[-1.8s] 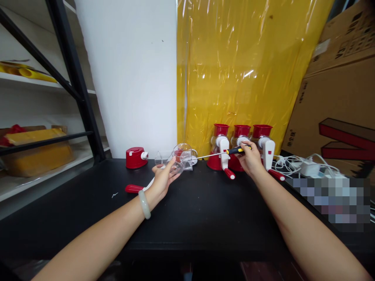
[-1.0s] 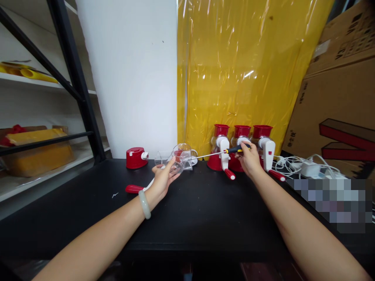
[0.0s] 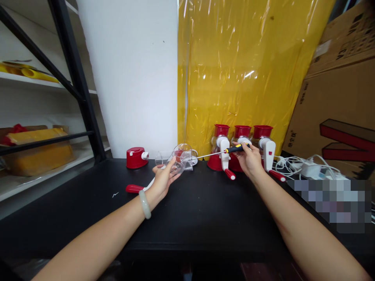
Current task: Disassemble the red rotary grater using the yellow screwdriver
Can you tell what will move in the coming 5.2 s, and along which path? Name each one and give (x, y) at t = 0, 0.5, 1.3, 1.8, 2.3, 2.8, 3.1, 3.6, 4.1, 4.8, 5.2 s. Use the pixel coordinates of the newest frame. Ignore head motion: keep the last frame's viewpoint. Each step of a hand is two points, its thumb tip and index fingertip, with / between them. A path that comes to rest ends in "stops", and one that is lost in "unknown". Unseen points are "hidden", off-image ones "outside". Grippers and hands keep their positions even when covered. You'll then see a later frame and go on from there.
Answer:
left hand: (176, 158)/(163, 163) (176, 158)/(163, 164) (175, 158)/(163, 163) (174, 157)/(164, 162) (176, 157)/(170, 160) stops

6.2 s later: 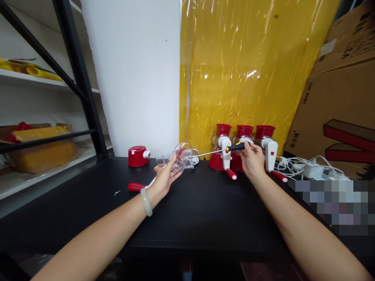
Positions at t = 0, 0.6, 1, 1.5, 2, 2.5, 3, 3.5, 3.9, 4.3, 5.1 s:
right hand: (245, 141)/(249, 144) (245, 142)/(249, 144) (243, 144)/(249, 144) (244, 145)/(251, 144) (239, 144)/(248, 144) (239, 146)/(249, 145) (244, 141)/(249, 145) (249, 141)/(249, 144) (244, 143)/(245, 145) (247, 142)/(247, 147) (252, 144)/(247, 145)

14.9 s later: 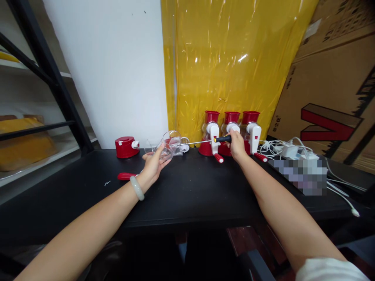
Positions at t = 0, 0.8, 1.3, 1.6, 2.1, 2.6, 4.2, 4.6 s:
right hand: (230, 128)/(230, 136) (228, 129)/(231, 134) (228, 130)/(230, 136) (231, 135)/(232, 135) (229, 138)/(231, 134) (226, 130)/(230, 133) (234, 128)/(227, 134) (231, 136)/(230, 135)

